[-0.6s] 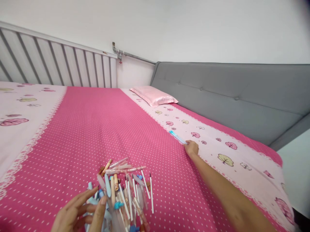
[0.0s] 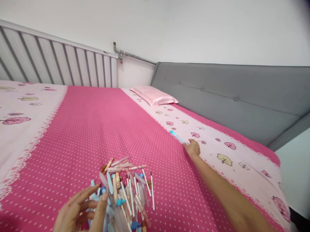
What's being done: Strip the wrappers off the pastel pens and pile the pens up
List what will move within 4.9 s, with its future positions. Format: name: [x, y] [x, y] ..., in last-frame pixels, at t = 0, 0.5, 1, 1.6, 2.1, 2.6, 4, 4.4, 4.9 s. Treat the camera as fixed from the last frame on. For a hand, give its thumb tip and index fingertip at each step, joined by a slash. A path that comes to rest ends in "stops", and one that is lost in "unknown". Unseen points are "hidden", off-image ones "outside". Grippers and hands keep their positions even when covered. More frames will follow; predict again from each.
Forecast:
pile of pastel pen parts: [124, 192] [124, 192] [119, 209] [117, 210] [113, 211] [112, 212] [122, 206] stops
pale blue pen barrel: hidden hidden hidden hidden hidden [128, 197] [119, 191] stops
white pen refill: [153, 191] [153, 191] hidden hidden hidden hidden [159, 205] [158, 191] [156, 178]
small turquoise pen topper: [121, 202] [121, 202] [126, 204] [128, 208] [130, 206] [130, 205] [130, 203] stops
right hand: [185, 143]/[189, 139] [160, 142]/[162, 137] [133, 174]/[131, 169] [130, 180]/[124, 173] [133, 191]/[123, 184] [135, 190]/[127, 191] [159, 197]/[153, 195] [158, 188]/[155, 187] [154, 171]/[146, 170]

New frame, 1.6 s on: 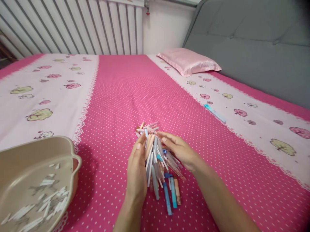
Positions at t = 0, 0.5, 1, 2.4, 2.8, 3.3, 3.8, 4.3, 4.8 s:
pile of pastel pen parts: [153, 156] [149, 156] [149, 157] [160, 154] stops
pale blue pen barrel: hidden hidden [158, 151] [150, 145] [150, 144] [152, 145] [154, 146] [157, 147] [157, 148]
white pen refill: hidden hidden hidden [184, 163] [187, 153] [190, 141] [202, 124] [192, 123] [184, 127]
left hand: [139, 142]/[146, 133] [129, 147]/[129, 138] [129, 147]/[127, 139] [155, 148]/[154, 142] [155, 148]/[154, 142] [156, 149]/[155, 142] [157, 150]/[157, 143] [160, 150]/[159, 143] [161, 150]/[160, 143]
right hand: [161, 138]/[154, 132] [162, 148]/[153, 140] [164, 147]/[157, 146] [186, 157]/[179, 155] [188, 150]/[184, 149] [190, 133]/[181, 131] [199, 122]/[184, 124] [192, 124]/[210, 99] [183, 129]/[194, 103]

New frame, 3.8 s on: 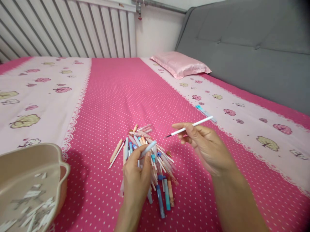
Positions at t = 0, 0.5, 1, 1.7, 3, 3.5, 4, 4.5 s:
pale blue pen barrel: [147, 150] [150, 150] [150, 151] [153, 155] [131, 149] stops
white pen refill: [191, 126] [181, 126] [174, 129] [156, 140] [130, 137] [132, 137] stops
turquoise gradient pen cap: [167, 195] [167, 195] [167, 195] [167, 195] [167, 195] [170, 180] [174, 162] [167, 150]
blue gradient pen cap: [161, 203] [161, 203] [161, 203] [161, 203] [161, 203] [166, 179] [170, 160] [172, 148]
left hand: [149, 153]/[149, 146] [152, 154]/[152, 147] [153, 153]/[152, 146] [157, 157]/[157, 146] [133, 152]/[136, 148] stops
right hand: [186, 125]/[173, 127] [180, 127]/[196, 102] [172, 132]/[182, 107] [158, 143]/[151, 126] [171, 199]/[168, 194] [165, 184]/[156, 185] [170, 164]/[166, 164] [172, 138]/[166, 135]

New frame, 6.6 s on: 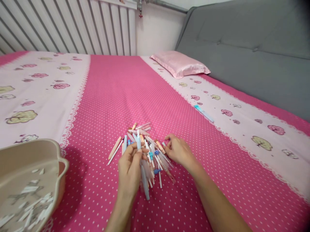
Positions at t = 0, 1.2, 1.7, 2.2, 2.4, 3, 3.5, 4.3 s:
pale blue pen barrel: [139, 147] [151, 150] [156, 152] [155, 153] [155, 153] [155, 153] [157, 153] [157, 154]
white pen refill: [138, 133] [156, 139] hidden hidden hidden hidden hidden hidden
turquoise gradient pen cap: hidden [174, 129] [171, 130] [167, 133] stops
left hand: [142, 149]/[144, 145] [152, 153]/[155, 149] [156, 155]/[160, 151] [156, 155]/[160, 152] [156, 155]/[160, 152] [156, 155]/[161, 152] [159, 155]/[162, 152] [160, 156]/[161, 152]
right hand: [166, 147]/[165, 140] [172, 134]/[167, 130] [168, 135]/[165, 132] [165, 138]/[161, 137] [165, 140]/[159, 136] [162, 141]/[158, 138] stops

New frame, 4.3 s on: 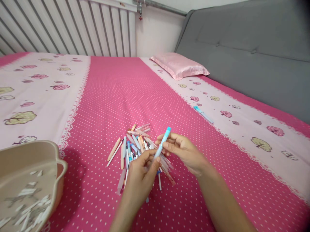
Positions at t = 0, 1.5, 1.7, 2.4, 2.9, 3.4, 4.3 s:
left hand: [160, 158]/[161, 153] [162, 158]/[166, 161] [165, 159]/[165, 160] [162, 158]/[165, 157] [163, 158]/[167, 160] [163, 159]/[164, 161] [163, 160]/[163, 165]
right hand: [162, 144]/[159, 140] [164, 149]/[160, 139] [164, 148]/[160, 140] [166, 145]/[158, 132] [163, 149]/[158, 137] [159, 146]/[157, 136] [159, 152]/[157, 139]

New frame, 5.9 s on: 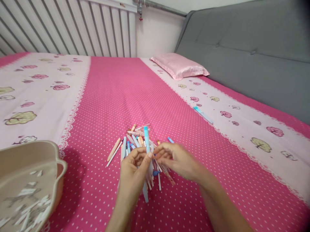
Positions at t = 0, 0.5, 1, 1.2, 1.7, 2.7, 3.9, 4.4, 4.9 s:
pale blue pen barrel: [149, 153] [138, 150] [136, 150] [137, 150] [141, 150] [153, 156] [158, 158] [158, 157] [145, 151]
turquoise gradient pen cap: [146, 136] [134, 133] [132, 133] [133, 133] [137, 133] [156, 140] [165, 142] [164, 141] [142, 131]
small turquoise pen topper: hidden [151, 157] [151, 157] [151, 157] [152, 158] [168, 134] [169, 134] [168, 133] [141, 121]
small dark blue pen topper: [156, 173] [156, 176] [165, 158] [162, 154] [162, 154] [162, 152] hidden hidden hidden
left hand: [154, 153]/[151, 151] [145, 150]/[140, 147] [142, 149]/[137, 147] [143, 148]/[138, 146] [147, 151]/[142, 147] [158, 156]/[154, 155] [162, 160]/[161, 159] [162, 160]/[160, 158] [149, 151]/[142, 148]
right hand: [158, 161]/[154, 156] [162, 174]/[156, 175] [169, 161]/[161, 158] [163, 157]/[158, 154] [152, 161]/[150, 158] [168, 136]/[168, 132] [173, 135]/[169, 131] [172, 135]/[167, 128] [149, 165]/[145, 161]

